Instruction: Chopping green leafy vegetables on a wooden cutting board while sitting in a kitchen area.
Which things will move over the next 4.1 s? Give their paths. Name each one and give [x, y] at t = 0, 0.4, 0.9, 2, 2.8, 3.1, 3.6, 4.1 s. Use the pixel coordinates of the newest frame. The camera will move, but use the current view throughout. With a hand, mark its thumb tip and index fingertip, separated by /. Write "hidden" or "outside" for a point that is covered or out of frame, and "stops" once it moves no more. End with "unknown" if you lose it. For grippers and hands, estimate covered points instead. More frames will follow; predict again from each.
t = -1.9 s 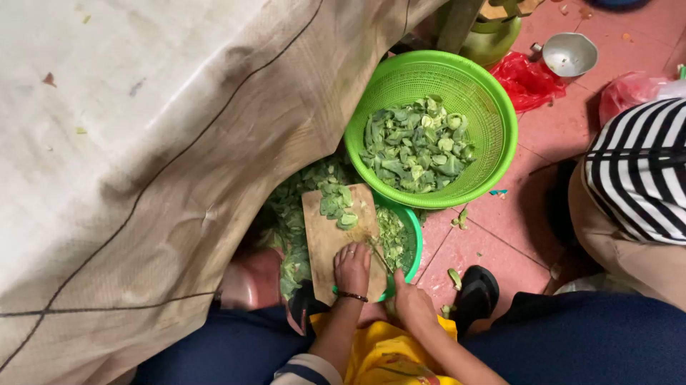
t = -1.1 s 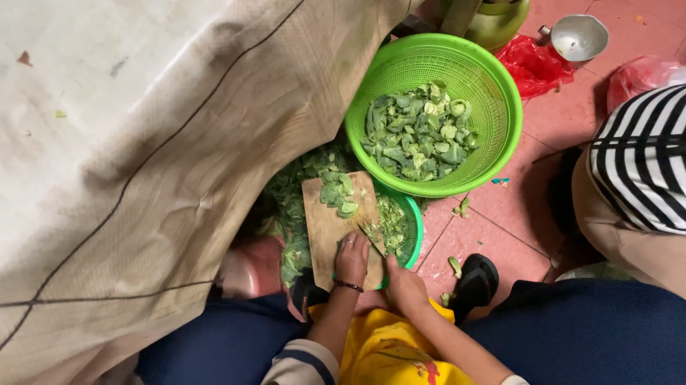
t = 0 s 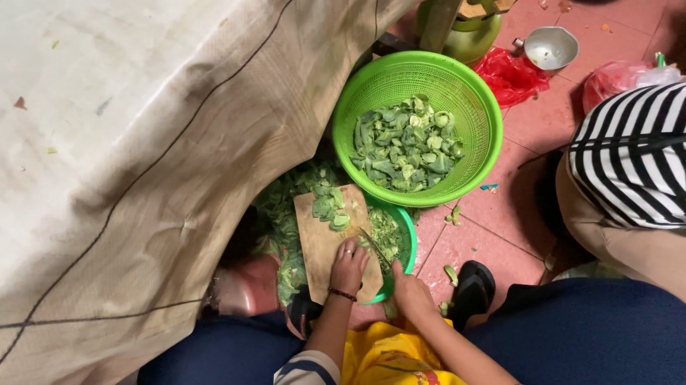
small bunch of green leaves: [362, 243] [364, 239] [361, 245] [363, 248] [365, 246] [365, 250] [363, 248] [368, 260]
left hand: [368, 254]/[363, 250] [367, 249]/[364, 245] [362, 252]/[359, 248] [355, 257]/[356, 248] [363, 252]/[360, 248] [364, 252]/[360, 249] [359, 252]/[357, 251] [375, 277]/[366, 261]
right hand: [401, 281]/[398, 268] [397, 284]/[394, 272] [401, 291]/[397, 276] [396, 277]/[392, 265] [397, 293]/[397, 276] [400, 294]/[394, 274] [399, 289]/[393, 274] [395, 296]/[394, 285]

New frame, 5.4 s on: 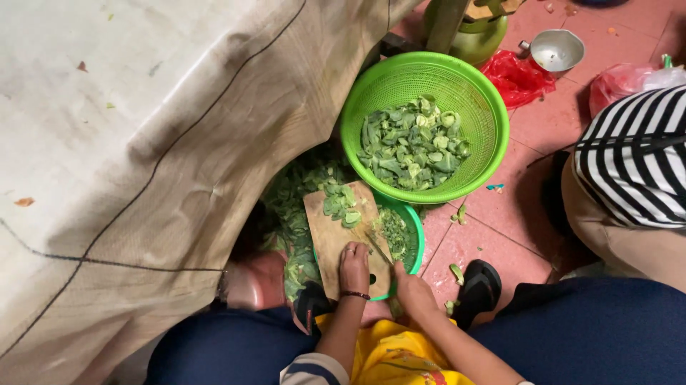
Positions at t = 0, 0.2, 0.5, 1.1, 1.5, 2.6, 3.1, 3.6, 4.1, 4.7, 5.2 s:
wooden cutting board: [345, 240] [345, 240] [345, 240] [345, 240] [345, 240] [345, 240] [338, 245] [338, 257] [345, 258] stops
red-handled knife: [383, 253] [383, 259] [383, 262] [379, 262] [377, 265] [370, 262] [391, 257] [392, 261] [406, 261] stops
pile of green leaf pieces: [341, 203] [341, 203] [341, 203] [341, 203] [341, 203] [341, 203] [341, 203] [341, 203] [336, 226] [341, 235] [349, 236]
left hand: [366, 252]/[365, 247] [366, 251]/[364, 249] [367, 250]/[364, 249] [361, 252]/[360, 253] [360, 253]/[358, 254] [354, 254]/[354, 255] [325, 264]/[309, 256] [324, 275]/[311, 268] [342, 241]/[327, 221] [334, 227]/[338, 216] [346, 242]/[345, 221]
right hand: [403, 280]/[401, 270] [402, 291]/[402, 277] [407, 289]/[403, 279] [405, 287]/[397, 274] [405, 289]/[399, 279] [395, 287]/[389, 274] [401, 277]/[402, 272] [405, 276]/[405, 272] [426, 277]/[426, 273] stops

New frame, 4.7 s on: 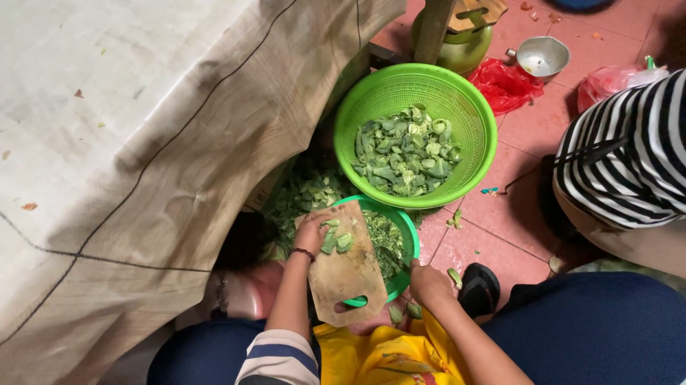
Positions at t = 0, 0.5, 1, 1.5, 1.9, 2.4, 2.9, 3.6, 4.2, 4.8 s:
red-handled knife: [398, 262] [398, 260] [376, 257] [373, 258] [369, 250] stops
pile of green leaf pieces: [333, 237] [341, 238] [363, 250] [356, 246] [351, 243] [351, 245] [349, 240] stops
left hand: [328, 230]/[332, 220] [341, 244]/[338, 224] [366, 261]/[353, 238] [360, 253]/[356, 239] [358, 253]/[355, 241] [357, 251]/[354, 241] [356, 250]/[354, 245] stops
right hand: [420, 277]/[418, 267] [420, 276]/[418, 267] [396, 286]/[394, 277] [398, 287]/[395, 278] [392, 277]/[389, 268] [386, 273]/[383, 267] [381, 267]/[379, 264] [385, 271]/[381, 260] stops

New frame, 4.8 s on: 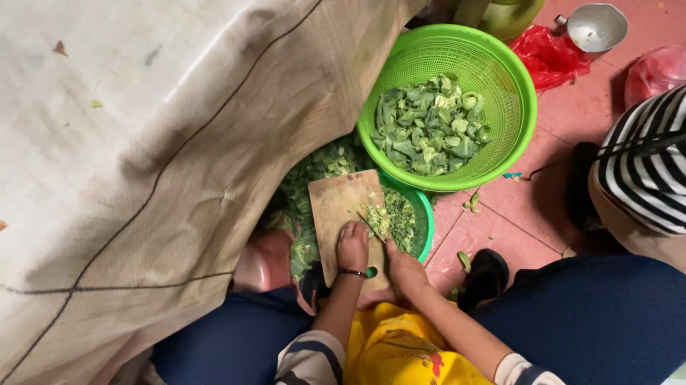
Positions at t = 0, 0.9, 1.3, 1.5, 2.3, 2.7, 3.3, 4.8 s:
right hand: [397, 259]/[393, 246] [398, 259]/[397, 251] [394, 264]/[391, 257] [395, 262]/[390, 252] [401, 275]/[396, 261] [400, 263]/[398, 254] [395, 259]/[391, 251] [390, 262]/[387, 255]

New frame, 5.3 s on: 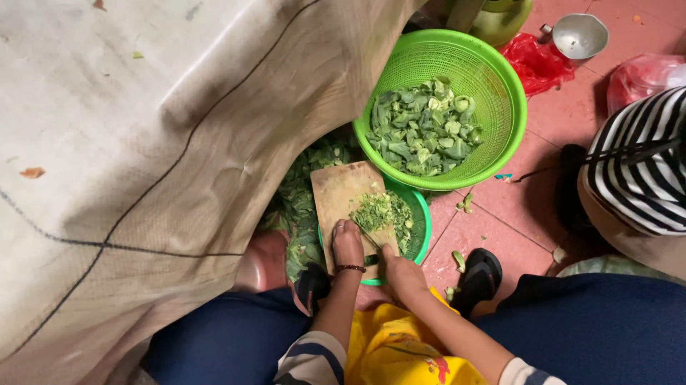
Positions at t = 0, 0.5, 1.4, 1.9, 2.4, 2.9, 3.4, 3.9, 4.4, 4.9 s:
wooden cutting board: [354, 220] [354, 220] [360, 231] [349, 233] [320, 254] [325, 247] [343, 250] [346, 246] [352, 236] [352, 236]
red-handled knife: [369, 237] [372, 245] [373, 237] [381, 234] [397, 251] [391, 284] [411, 264] [438, 263] [414, 254] [415, 257]
pile of green leaf pieces: [370, 215] [370, 218] [381, 219] [391, 228] hidden hidden hidden hidden hidden hidden
left hand: [355, 230]/[354, 228] [354, 232]/[353, 231] [326, 228]/[320, 218] [330, 223]/[319, 219] [300, 226]/[292, 220] [304, 223]/[300, 218] [312, 232]/[309, 228] [312, 230]/[307, 227] [419, 153]/[416, 151] [424, 177]/[418, 146]
right hand: [395, 269]/[389, 254] [397, 275]/[392, 260] [390, 270]/[389, 258] [393, 263]/[391, 265] [409, 266]/[408, 259] [414, 306]/[406, 290] [440, 294]/[430, 278] [473, 283]/[460, 268] [438, 265]/[432, 259] [436, 272]/[438, 263]

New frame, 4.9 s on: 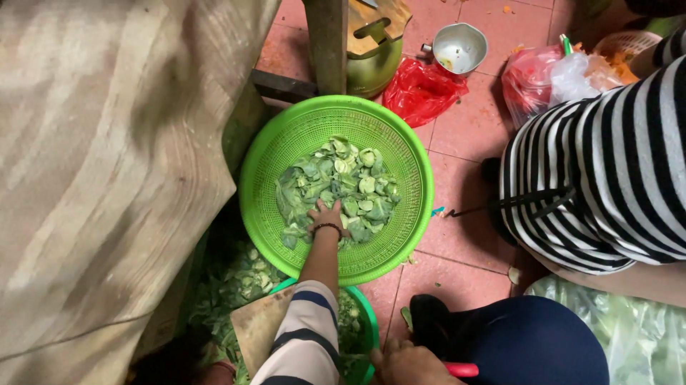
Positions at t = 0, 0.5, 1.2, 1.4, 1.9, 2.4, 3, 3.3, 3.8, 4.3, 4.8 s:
red-handled knife: [359, 356] [366, 347] [368, 357] [369, 353] [374, 348] [374, 347] [327, 326] [323, 325] [326, 333] [317, 315] [315, 319]
handful of pale green sprouts: hidden hidden hidden hidden [354, 216] [332, 247] [299, 339] [304, 342] [306, 336] [307, 331] [308, 329]
left hand: [353, 238]/[338, 203] [326, 225]/[329, 207] [339, 231]/[329, 217] [359, 222]/[358, 211] [353, 222]/[358, 215] [339, 261]/[329, 244] [311, 351]/[296, 339] [316, 353]/[298, 331] [313, 343]/[302, 328] stops
right hand: [383, 368]/[385, 352] [397, 359]/[392, 347] [394, 373]/[391, 361] [395, 371]/[394, 358] [397, 375]/[399, 361] [403, 359]/[401, 349] [351, 375]/[352, 337] [355, 363]/[350, 342] [359, 362]/[356, 351] [350, 340]/[344, 327] [347, 345]/[342, 335]

